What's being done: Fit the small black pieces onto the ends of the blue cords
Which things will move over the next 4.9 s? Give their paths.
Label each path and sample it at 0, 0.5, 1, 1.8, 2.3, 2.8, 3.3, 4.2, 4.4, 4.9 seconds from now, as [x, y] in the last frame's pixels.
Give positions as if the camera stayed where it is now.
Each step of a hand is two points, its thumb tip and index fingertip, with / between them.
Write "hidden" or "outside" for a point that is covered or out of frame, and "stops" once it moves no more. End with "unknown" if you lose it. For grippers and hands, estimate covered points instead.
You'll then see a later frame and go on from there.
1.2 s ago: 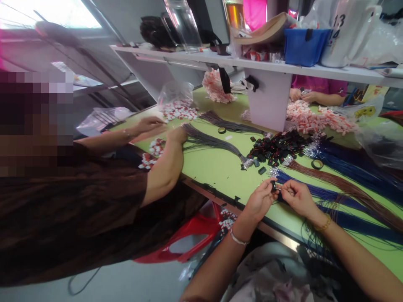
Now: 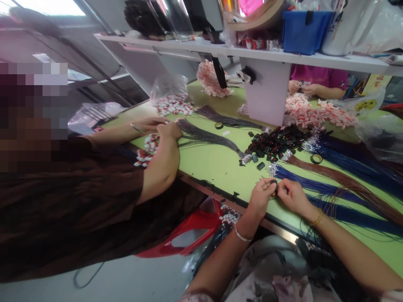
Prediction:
small black connector: [275, 187] [271, 184] [271, 189] [278, 182] [278, 184] [279, 187] [281, 183] [283, 181] stops
left hand: [277, 185]/[274, 182] [276, 186]/[273, 182] [275, 194]/[278, 189] [278, 182]/[277, 177] [278, 182]/[278, 178] [280, 185]/[279, 181] [284, 183]/[282, 180] stops
right hand: [279, 189]/[283, 195] [285, 182]/[285, 187] [293, 181]/[293, 183] [285, 181]/[285, 183] [285, 186]/[287, 190] [284, 188]/[285, 192] [294, 171]/[292, 175] [289, 168]/[289, 171] [291, 179]/[292, 182] [291, 182]/[294, 186]

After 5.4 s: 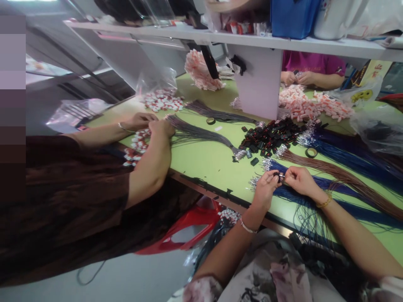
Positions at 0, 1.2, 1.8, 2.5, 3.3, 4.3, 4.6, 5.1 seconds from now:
small black connector: [254, 162] [254, 162] [255, 161] [245, 162] [267, 176] [267, 187] [268, 185] [273, 178]
left hand: [280, 177]/[278, 172] [349, 290]/[356, 275] [254, 164]/[256, 161] [249, 166]/[245, 159] [268, 180]/[268, 171] [271, 191]/[271, 184] [272, 191]/[271, 183] [275, 179]/[272, 174]
right hand: [287, 179]/[289, 182] [292, 168]/[292, 170] [280, 181]/[281, 184] [275, 178]/[276, 181] [277, 182]/[279, 186] [284, 176]/[284, 180] [281, 176]/[282, 177] [284, 171]/[285, 174]

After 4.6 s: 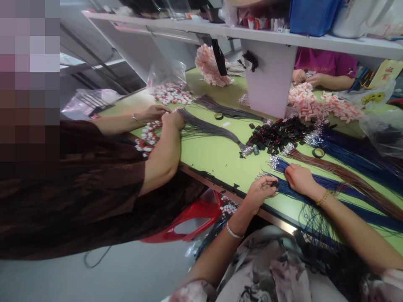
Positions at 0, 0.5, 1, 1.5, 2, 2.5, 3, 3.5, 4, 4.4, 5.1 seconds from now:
small black connector: [275, 183] [280, 176] [282, 175] [283, 175] [284, 176] [286, 174] [285, 175] [285, 174] [285, 175] [285, 175] [286, 181]
left hand: [278, 188]/[277, 181] [282, 177]/[278, 172] [282, 176]/[280, 171] [285, 177]/[282, 173] [288, 179]/[284, 175] [289, 174]/[285, 171] [289, 175]/[285, 171] [288, 175]/[285, 172] [287, 175]/[285, 171] [287, 176]/[284, 171] [293, 186]/[293, 180]
right hand: [287, 175]/[288, 176] [291, 170]/[292, 173] [290, 179]/[293, 183] [289, 180]/[290, 184] [290, 180]/[291, 185] [300, 158]/[300, 160] [304, 155]/[304, 157] [290, 159]/[291, 162] [293, 176]/[296, 180] stops

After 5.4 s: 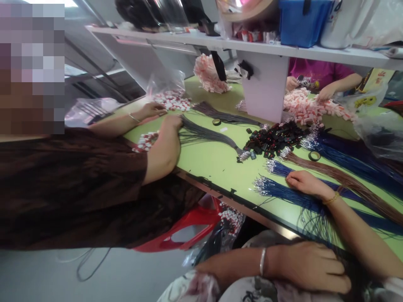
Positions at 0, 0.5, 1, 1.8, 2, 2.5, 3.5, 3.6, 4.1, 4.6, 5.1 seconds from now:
small black connector: hidden hidden [252, 156] [265, 178] [268, 179] [271, 184] [269, 189] [269, 188] [272, 188] [273, 184] [276, 181]
left hand: [334, 286]/[341, 287] [264, 166]/[270, 159] [249, 166]/[257, 164] [264, 176]/[266, 172] [267, 177]/[268, 173] [271, 180]/[270, 177] [271, 185]/[270, 183] [271, 185]/[270, 183] [273, 186]/[272, 184] [276, 185]/[273, 179] [276, 182]/[275, 175]
right hand: [289, 180]/[290, 186] [283, 185]/[284, 189] [285, 183]/[285, 185] [275, 183]/[276, 187] [277, 184]/[278, 188] [276, 185]/[278, 190] [284, 178]/[286, 178] [285, 177]/[286, 177] [286, 173]/[287, 174] [284, 165]/[283, 167] [284, 183]/[285, 186]

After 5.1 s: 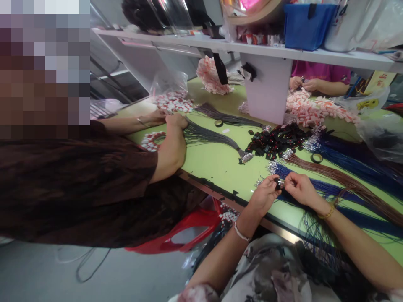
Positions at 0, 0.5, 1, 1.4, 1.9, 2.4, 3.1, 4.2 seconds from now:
small black connector: [278, 184] [279, 184] [280, 186] [287, 183] stops
left hand: [279, 184]/[277, 177] [280, 185]/[277, 179] [282, 185]/[279, 180] [289, 183]/[286, 179] stops
right hand: [287, 185]/[288, 188] [287, 187]/[288, 192] [285, 189]/[287, 193] [303, 165]/[304, 166] [305, 164]/[306, 166] [310, 161]/[310, 161] [309, 162]/[310, 164] [296, 180]/[296, 182]

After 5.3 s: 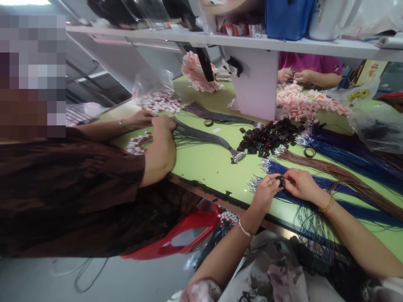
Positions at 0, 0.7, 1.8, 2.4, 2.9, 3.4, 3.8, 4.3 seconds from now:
small black connector: hidden hidden [256, 162] [267, 179] stops
left hand: [282, 181]/[280, 177] [341, 280]/[352, 270] [257, 163]/[257, 156] [266, 180]/[268, 173] [269, 182]/[268, 175] [269, 181]/[267, 175] [265, 179]/[265, 174] [268, 181]/[267, 175]
right hand: [286, 182]/[286, 183] [282, 186]/[282, 187] [273, 179]/[273, 181] [276, 183]/[278, 187] stops

